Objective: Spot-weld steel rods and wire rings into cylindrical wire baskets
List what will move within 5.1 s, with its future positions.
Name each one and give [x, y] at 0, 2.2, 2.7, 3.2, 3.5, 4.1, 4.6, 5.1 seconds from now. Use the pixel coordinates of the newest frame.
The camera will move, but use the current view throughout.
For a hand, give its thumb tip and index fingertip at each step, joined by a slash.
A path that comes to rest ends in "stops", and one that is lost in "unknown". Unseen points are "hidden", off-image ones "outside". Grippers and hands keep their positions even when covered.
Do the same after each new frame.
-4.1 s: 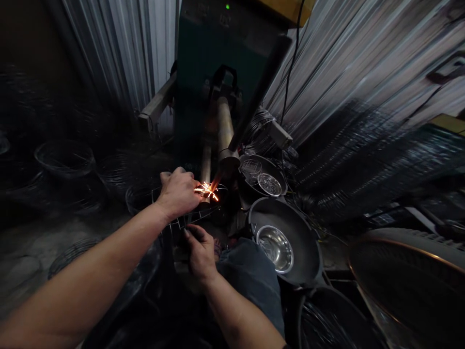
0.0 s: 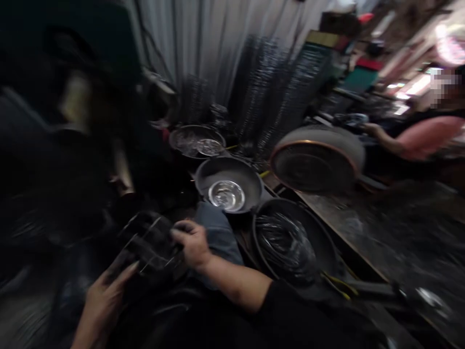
cylindrical wire basket frame: [147, 244] hidden hidden [109, 239] [83, 218] [74, 195] [74, 189] [81, 183]
U-shaped steel wire handle: hidden hidden [324, 238] [309, 201] [193, 172] [152, 177] [148, 172] [147, 168]
right hand: [167, 235]/[170, 232] [289, 246]/[283, 240] [322, 234]/[328, 237] [308, 201]/[320, 206] [198, 177]/[206, 173] [147, 181]/[158, 180] [142, 176]/[154, 174] [141, 172]/[153, 169]

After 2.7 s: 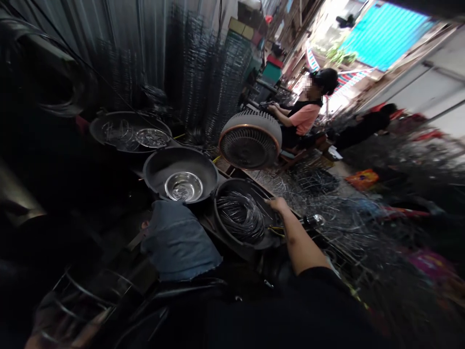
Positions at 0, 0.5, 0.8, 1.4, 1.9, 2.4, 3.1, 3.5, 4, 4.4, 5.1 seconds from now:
cylindrical wire basket frame: hidden [55, 294] [21, 280] outside outside outside outside outside outside outside outside
U-shaped steel wire handle: [267, 204] [254, 178] [137, 173] [69, 191] [59, 185] [56, 180] [61, 181] [53, 177] [72, 180] [41, 180] [32, 179]
right hand: [266, 201]/[270, 202] [254, 178]/[262, 180] [145, 177]/[155, 172] [61, 199]/[83, 193] [49, 193]/[74, 186] [43, 188]/[69, 180] [62, 176]/[84, 176] [56, 176]/[84, 176] [115, 155]/[123, 154] [39, 193]/[65, 190] [30, 186]/[58, 182]

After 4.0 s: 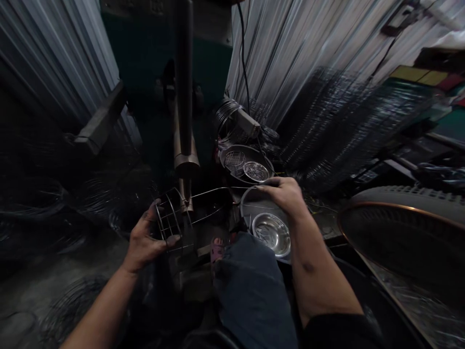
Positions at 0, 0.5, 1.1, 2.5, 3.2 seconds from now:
cylindrical wire basket frame: [175, 218] [173, 216] [174, 210] [174, 214] [187, 294]
U-shaped steel wire handle: [219, 192] [213, 189] [210, 187] [210, 188] [218, 273]
left hand: [178, 233]/[158, 200] [177, 230]/[156, 198] [178, 225]/[157, 195] [178, 233]/[159, 202] [158, 325]/[164, 277]
right hand: [254, 187]/[256, 186] [211, 198]/[218, 200] [210, 192]/[217, 192] [216, 194]/[221, 191] [198, 263]/[200, 267]

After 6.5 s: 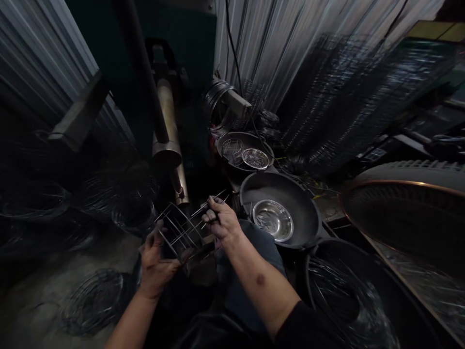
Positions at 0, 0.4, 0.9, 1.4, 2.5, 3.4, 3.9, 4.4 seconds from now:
cylindrical wire basket frame: [182, 233] [174, 221] [168, 212] [170, 207] [168, 209] [165, 204] [166, 203] hidden
U-shaped steel wire handle: [213, 204] [204, 194] [199, 184] [201, 180] [197, 178] [194, 172] [194, 171] hidden
left hand: [185, 249]/[163, 222] [182, 236]/[161, 210] [182, 225]/[157, 199] [180, 222]/[156, 197] [180, 221]/[153, 200] [180, 214]/[158, 198] [181, 215]/[159, 197] unknown
right hand: [205, 197]/[212, 201] [197, 186]/[203, 194] [193, 174]/[198, 183] [192, 169]/[197, 180] [189, 179]/[197, 185] [186, 172]/[193, 178] [185, 171]/[192, 176] unknown

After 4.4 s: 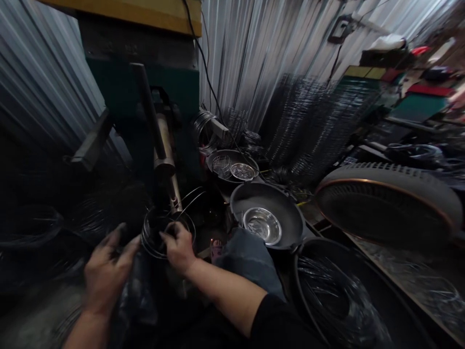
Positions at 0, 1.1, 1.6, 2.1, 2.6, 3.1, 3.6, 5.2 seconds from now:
cylindrical wire basket frame: hidden [193, 309] [190, 309] [189, 302] [189, 300] [190, 297] [189, 297] hidden
U-shaped steel wire handle: hidden [179, 214] [176, 209] [175, 202] [175, 201] [174, 201] [170, 204] hidden

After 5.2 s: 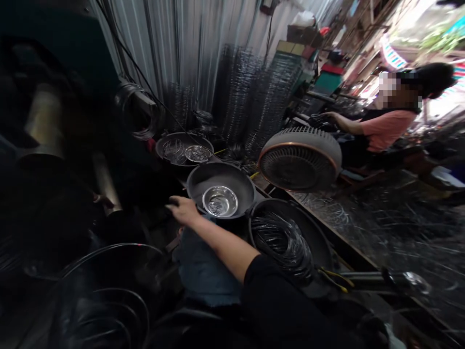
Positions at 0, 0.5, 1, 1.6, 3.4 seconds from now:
cylindrical wire basket frame: hidden hidden hidden [77, 288] [59, 255]
U-shaped steel wire handle: hidden hidden hidden [129, 231] [104, 207]
small metal piece: hidden hidden [217, 209] [130, 244] [96, 212]
right hand: [167, 206]/[168, 201] [213, 205]/[215, 205] [214, 210]/[215, 209] [129, 245]/[136, 245] [96, 212]/[105, 212]

